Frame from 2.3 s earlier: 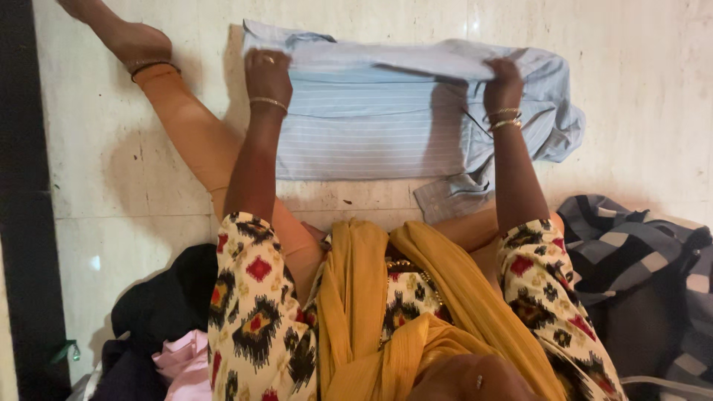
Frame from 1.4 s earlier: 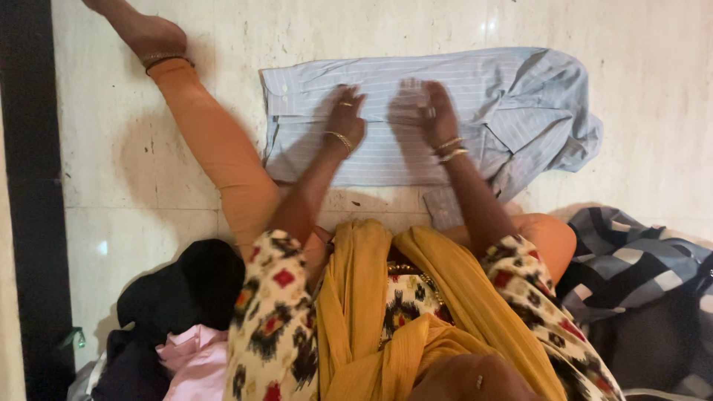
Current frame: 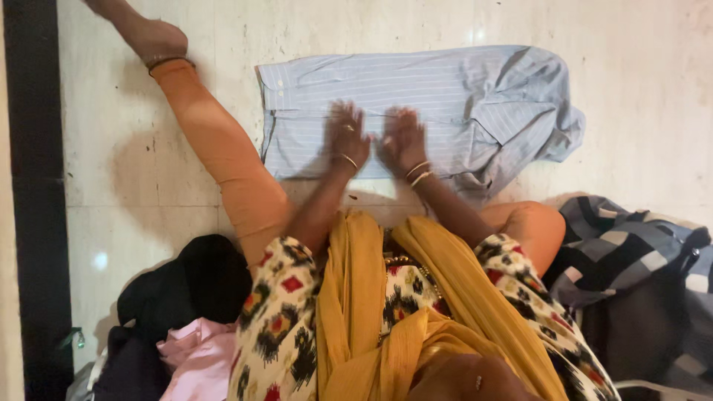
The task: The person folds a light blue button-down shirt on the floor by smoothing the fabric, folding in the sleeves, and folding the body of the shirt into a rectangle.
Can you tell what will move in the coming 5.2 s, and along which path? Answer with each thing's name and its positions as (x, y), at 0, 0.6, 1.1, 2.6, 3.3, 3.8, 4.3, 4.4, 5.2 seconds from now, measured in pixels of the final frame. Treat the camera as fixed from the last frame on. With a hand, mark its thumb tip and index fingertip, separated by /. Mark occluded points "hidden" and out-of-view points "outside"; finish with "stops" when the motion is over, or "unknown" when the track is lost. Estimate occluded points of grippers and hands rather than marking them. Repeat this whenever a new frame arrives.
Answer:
light blue striped button-down shirt: (414, 116) (417, 122) (408, 119) (420, 121) (419, 120) (423, 121) (417, 119) (430, 119) (419, 119)
left hand: (369, 136)/(356, 110) (358, 155)/(331, 133) (422, 195)/(430, 181) (479, 92)/(488, 63) (364, 115)/(367, 90) (592, 82)/(606, 67) unknown
right hand: (389, 142)/(401, 115) (401, 155)/(422, 132) (525, 129)/(520, 124) (561, 137)/(570, 146) (524, 138)/(520, 135) (447, 176)/(442, 172) (404, 173)/(399, 160) (406, 178)/(398, 166) (501, 114)/(468, 129)

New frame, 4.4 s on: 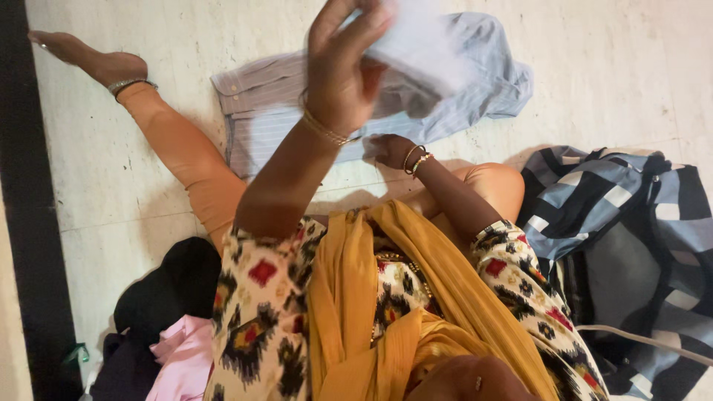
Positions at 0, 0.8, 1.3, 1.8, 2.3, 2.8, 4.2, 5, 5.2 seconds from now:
left hand: (382, 45)/(388, 40) (271, 168)/(283, 152) (244, 184)/(259, 183) (237, 183)/(252, 190) (213, 184)/(218, 181) (252, 150)/(250, 138) unknown
right hand: (374, 159)/(365, 149) (457, 75)/(430, 98) (471, 73)/(454, 92) (465, 70)/(461, 84) (471, 86)/(465, 91) (472, 95)/(470, 95) (406, 97)/(412, 85) (404, 92)/(415, 78) (425, 77)/(421, 69)

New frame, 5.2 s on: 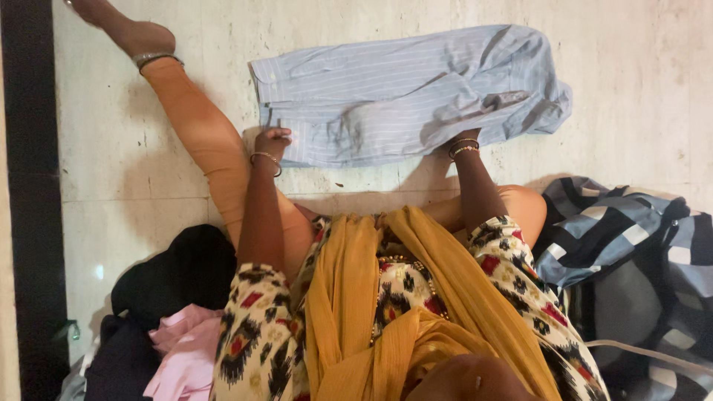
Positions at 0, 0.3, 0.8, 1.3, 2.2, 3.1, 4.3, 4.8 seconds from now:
left hand: (290, 137)/(291, 127) (282, 139)/(290, 129) (274, 140)/(281, 130) (271, 139)/(277, 131) (321, 137)/(295, 119) (312, 134)/(276, 120) (359, 146)/(336, 122) (367, 162)/(348, 126)
right hand: (462, 99)/(457, 92) (484, 106)/(457, 99) (457, 102)/(469, 94) (441, 111)/(452, 101) (535, 96)/(521, 119) (533, 118)/(528, 118) (369, 160)/(372, 151) (383, 156)/(382, 138)

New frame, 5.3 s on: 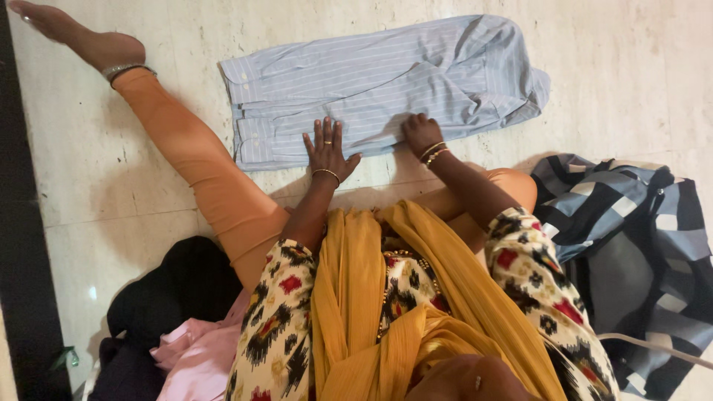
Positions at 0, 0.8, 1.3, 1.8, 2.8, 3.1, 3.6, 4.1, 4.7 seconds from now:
light blue striped button-down shirt: (383, 95) (382, 95) (389, 98) (395, 97) (397, 105) (398, 101) (396, 104) (397, 104) (399, 96)
left hand: (359, 156)/(335, 122) (362, 159)/(339, 124) (359, 159)/(335, 127) (361, 158)/(343, 128) (397, 180)/(400, 153) (399, 178)/(401, 152) (401, 179)/(403, 151) (402, 177)/(404, 149) (371, 134)/(370, 120)
right hand: (406, 135)/(406, 126) (511, 104)/(516, 102) (487, 121)/(495, 121) (552, 120)/(548, 129) (565, 93)/(578, 84) (516, 69)/(515, 59) (518, 40)/(527, 25) (511, 57)/(523, 53) (516, 61)/(528, 45)

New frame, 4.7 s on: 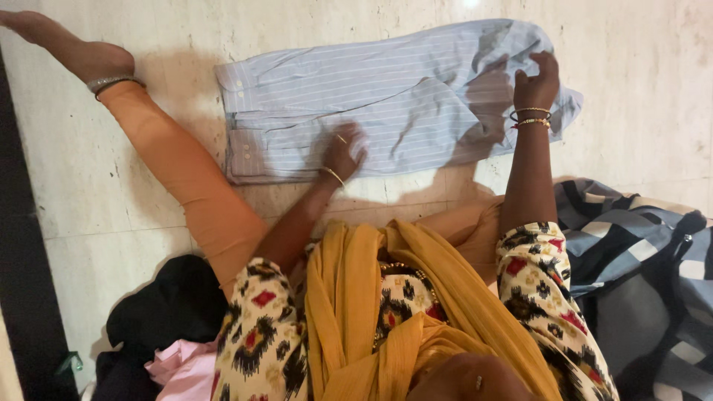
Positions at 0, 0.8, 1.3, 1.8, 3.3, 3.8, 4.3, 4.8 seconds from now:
left hand: (362, 148)/(362, 133) (236, 53)/(245, 40) (227, 18)/(239, 4) (179, 17)/outside (218, 99)/(214, 96) (342, 57)/(331, 67) (399, 76)/(410, 58) (411, 73)/(442, 49)
right hand: (520, 73)/(533, 57) (532, 55)/(543, 37) (533, 36)/(540, 1) (562, 23)/(568, 19) (529, 85)/(531, 72) (503, 76)/(514, 68) (455, 94)/(465, 58) (466, 79)/(467, 55)

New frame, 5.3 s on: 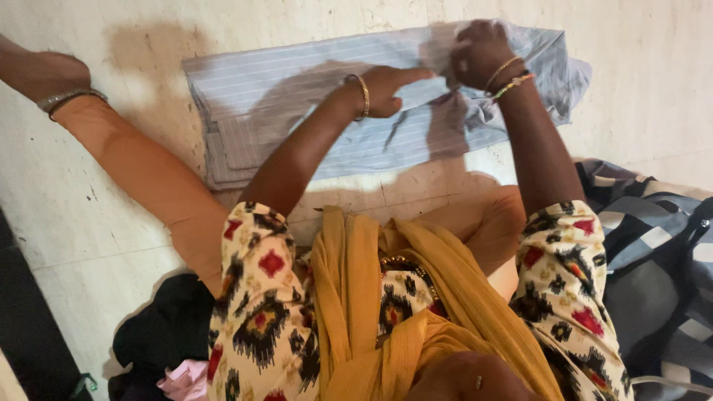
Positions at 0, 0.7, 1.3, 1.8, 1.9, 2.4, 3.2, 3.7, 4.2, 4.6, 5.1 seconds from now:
left hand: (394, 106)/(425, 78) (388, 182)/(406, 158) (328, 135)/(323, 127) (316, 109)/(311, 102) (309, 91)/(307, 85) (270, 95)/(262, 94) (231, 83)/(213, 62) (215, 89)/(199, 58) (218, 92)/(212, 65) (219, 93)/(212, 67) (210, 86)/(192, 55)
right hand: (461, 67)/(458, 66) (422, 108)/(430, 77) (460, 61)/(455, 51) (447, 73)/(445, 64) (453, 62)/(457, 53) (460, 47)/(477, 13) (408, 81)/(422, 43) (505, 37)/(526, 17) (534, 29)/(541, 11) (541, 30)/(566, 10) (545, 22)/outside

